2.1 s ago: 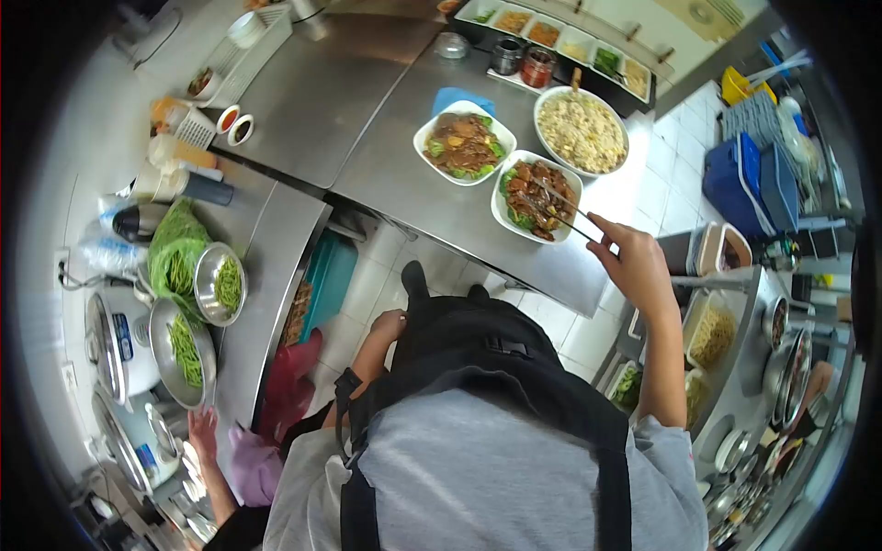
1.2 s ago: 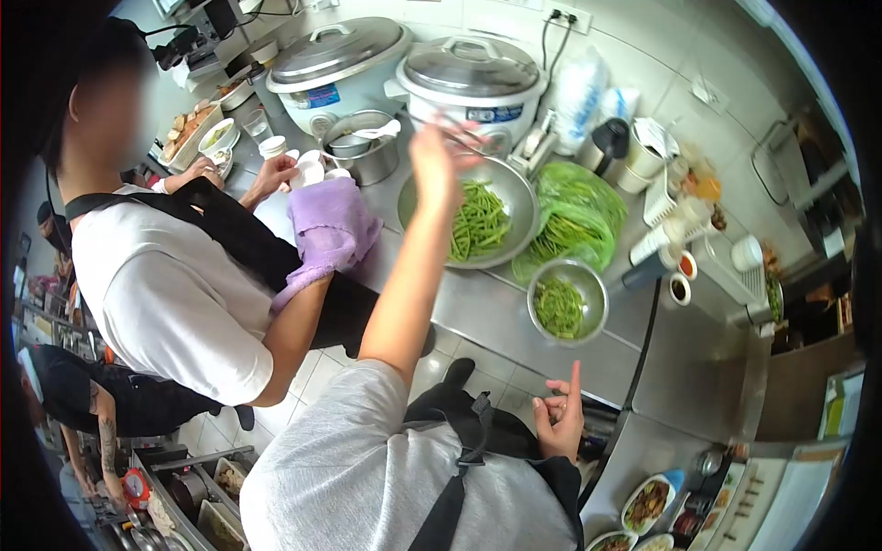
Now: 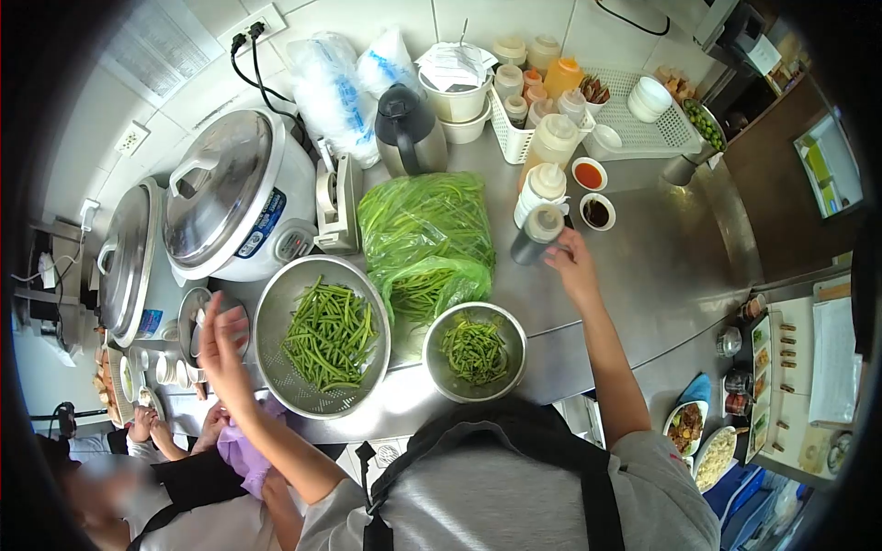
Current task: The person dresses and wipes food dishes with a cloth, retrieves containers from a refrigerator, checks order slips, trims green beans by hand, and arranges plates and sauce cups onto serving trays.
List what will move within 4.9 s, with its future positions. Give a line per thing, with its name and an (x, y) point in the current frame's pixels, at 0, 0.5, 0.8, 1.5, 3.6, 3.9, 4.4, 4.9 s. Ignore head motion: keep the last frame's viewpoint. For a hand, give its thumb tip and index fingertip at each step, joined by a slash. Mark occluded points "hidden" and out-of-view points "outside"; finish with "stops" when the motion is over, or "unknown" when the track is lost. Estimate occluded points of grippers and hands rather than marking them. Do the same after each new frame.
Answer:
squeeze bottle wrapped in white paper: (540, 193) (593, 213) (750, 432) (703, 506) (421, 306) hidden hidden hidden
left hand: (219, 318)/(217, 298) (484, 369)/(499, 342) (488, 389)/(505, 377) (533, 444)/(544, 433) unknown
right hand: (553, 252)/(558, 228) (570, 220)/(595, 203) (740, 402)/(750, 387) (694, 497)/(712, 474) unknown

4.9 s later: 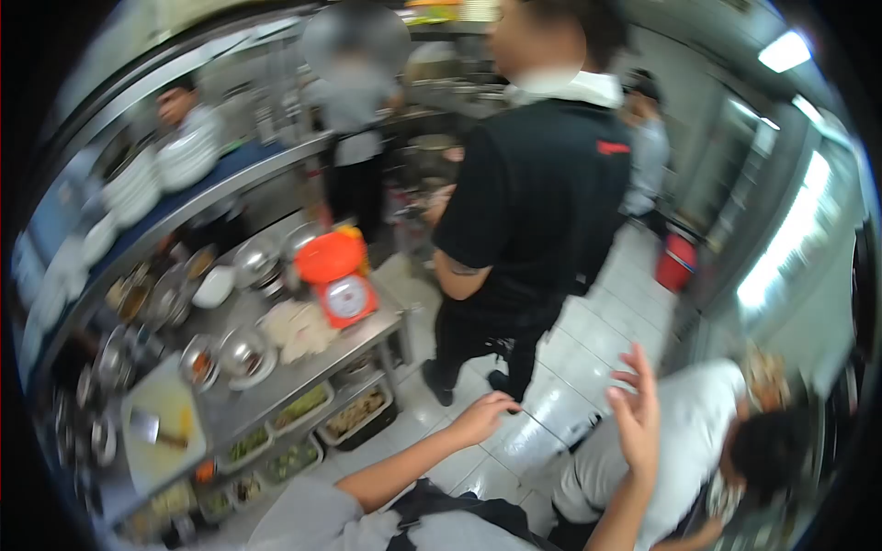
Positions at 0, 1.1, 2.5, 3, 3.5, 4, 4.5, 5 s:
glass refrigerator door: (783, 241) (780, 253) (743, 175) (740, 183) (758, 208) (768, 268) hidden hidden
clear lidded plastic container: hidden hidden (829, 205) (827, 192) (775, 192) (676, 223) (639, 270) (526, 396)
left hand: (491, 419)/(519, 410) (676, 233)/(674, 239) (713, 194)/(716, 189) (700, 183)/(706, 186) (716, 203)/(724, 206) (783, 289)/(784, 271) (762, 312)/(768, 318) (556, 393)/(537, 409)
right hand: (609, 393)/(635, 346) (810, 240)/(828, 248) (824, 205)/(833, 205) (824, 188)/(834, 187) (766, 190)/(779, 183) (663, 218)/(665, 202) (627, 261)/(626, 236) (531, 362)/(509, 352)

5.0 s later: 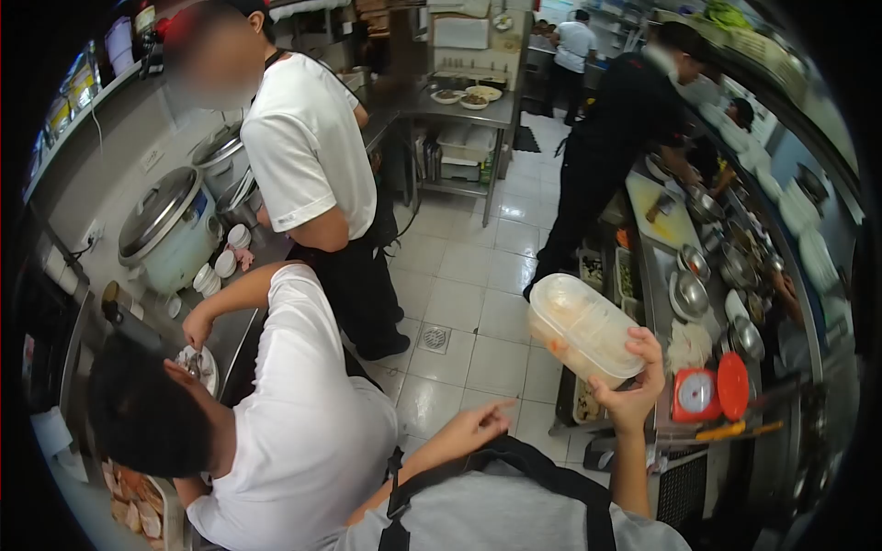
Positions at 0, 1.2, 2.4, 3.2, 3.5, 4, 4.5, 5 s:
clear lidded plastic container: (586, 329) (450, 150) (438, 83) (483, 95) stops
plate of fried rice: (484, 92) (484, 92) (491, 100) (504, 111) (500, 107) (489, 102) (483, 89) (483, 89)
wooden clothespin: hidden hidden hidden (434, 86) (434, 86) (433, 89) (433, 67) (458, 54)
left hand: (504, 429)/(514, 404) (454, 132)/(455, 141) (434, 69)/(437, 77) (480, 86)/(483, 83) (475, 84)/(480, 80) (430, 91)/(431, 88) (435, 69)/(437, 71) (416, 84)/(413, 81)
right hand: (593, 378)/(629, 345) (501, 132)/(499, 132) (503, 101)/(504, 105) (515, 109)/(517, 113) (511, 104)/(512, 107) (499, 96)/(502, 100) (439, 69)/(440, 66) (460, 55)/(462, 55)

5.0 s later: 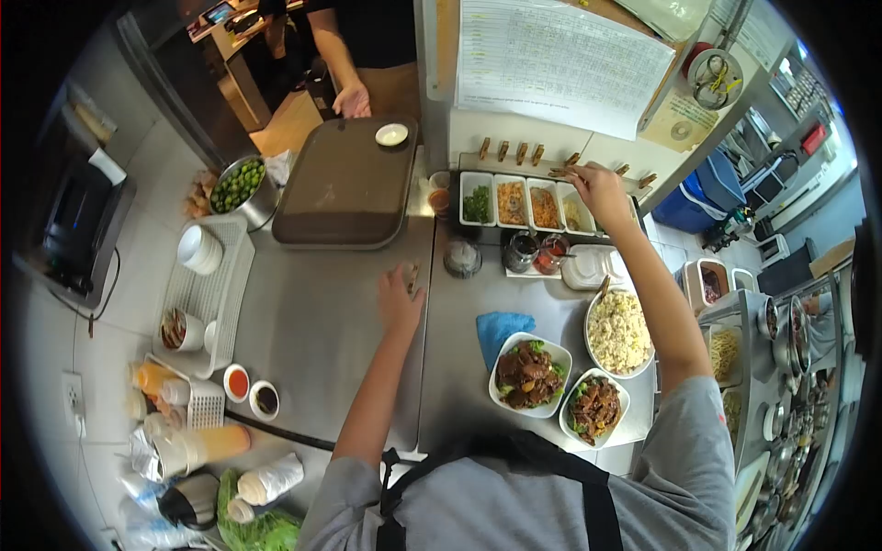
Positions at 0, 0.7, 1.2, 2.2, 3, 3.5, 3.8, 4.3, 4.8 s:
white bowl of beef and broccoli: (529, 375) (529, 375) (529, 375) (529, 375) (530, 370) (494, 382) (462, 382) stops
blue cloth: (502, 331) (502, 331) (502, 331) (502, 331) (487, 319) (481, 323) (481, 315) (498, 316) (495, 327)
wooden clothespin: (412, 280) (520, 284) (643, 177) hidden (646, 182) stops
left hand: (419, 284)/(405, 265) (507, 299)/(509, 282) (479, 410)/(475, 392) (415, 528)/(412, 521) (525, 400)/(538, 406) (471, 405)/(470, 397) (447, 354)/(429, 327) (413, 338)/(406, 338) (435, 414)/(437, 416)
right hand: (569, 180)/(572, 173) (537, 282)/(529, 280) (648, 180)/(648, 176) outside (486, 312)/(494, 305) (476, 310)/(486, 298) (470, 319)/(482, 306) (506, 301)/(515, 293) (491, 305)/(496, 297)

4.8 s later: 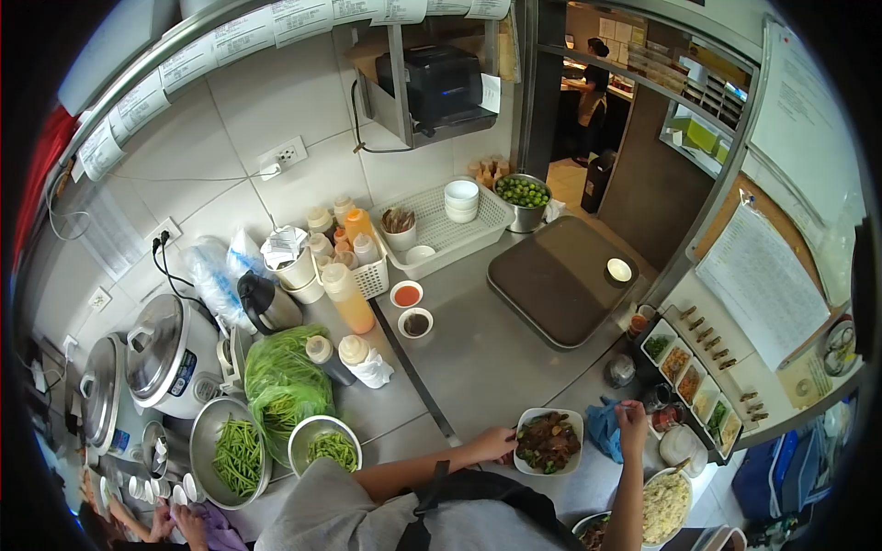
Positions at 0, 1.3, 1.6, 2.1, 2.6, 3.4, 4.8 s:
white bowl of beef and broccoli: (549, 441) (544, 432) (547, 432) (551, 433) (552, 437) (542, 428) (545, 422)
blue cloth: (604, 427) (584, 384) (583, 386) (584, 393) (593, 407) (585, 421) (589, 412)
left hand: (518, 442)/(514, 445) (530, 402)/(535, 397) (526, 412)/(533, 403) (553, 398)/(556, 393) (538, 406)/(542, 402) (548, 391)/(546, 390) (513, 413)/(517, 412)
right hand: (618, 409)/(624, 407) (554, 397)/(556, 388) (573, 407)/(576, 402) (582, 414)/(586, 408) (586, 434)/(594, 431) (577, 413)/(583, 407) (576, 416)/(586, 411)

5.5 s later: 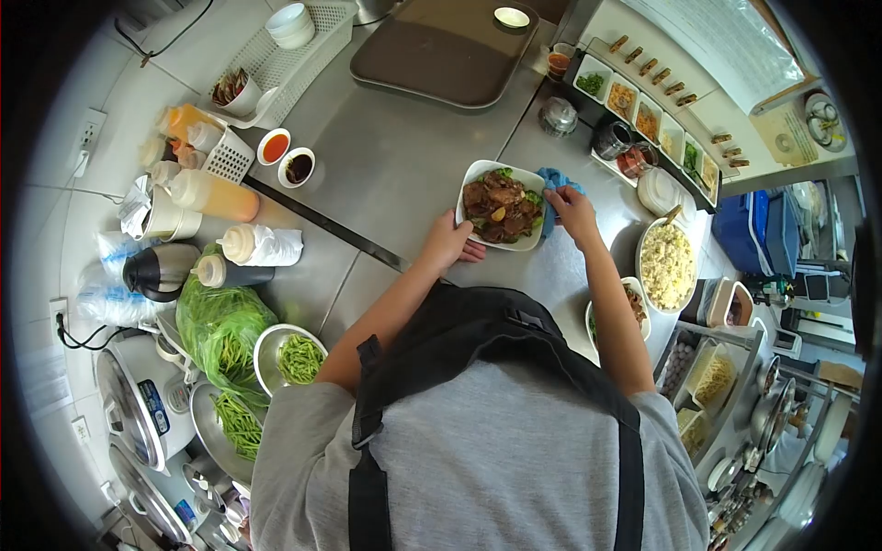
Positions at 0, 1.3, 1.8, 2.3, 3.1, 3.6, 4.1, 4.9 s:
plate of fried rice: (667, 266) (667, 266) (667, 266) (667, 266) (659, 284) (662, 278) (680, 184) (476, 44)
white bowl of beef and broccoli: (502, 205) (494, 195) (496, 197) (534, 195) (445, 12) outside stops
blue cloth: (557, 191) (540, 241) (538, 249) (510, 229) stops
left hand: (467, 222)/(469, 219) (509, 240)/(513, 258) (456, 209)/(457, 199) (482, 185)/(484, 174) (429, 23)/(425, 33) (488, 52)/(487, 59) (479, 221)/(488, 240) (311, 141)/(305, 124)
right hand: (547, 193)/(550, 202) (542, 236)/(545, 241) (539, 240)/(538, 229) (545, 189)/(511, 184) (683, 326)/(680, 318) (673, 310)/(667, 293) (707, 237)/(700, 217) (498, 78)/(498, 84)

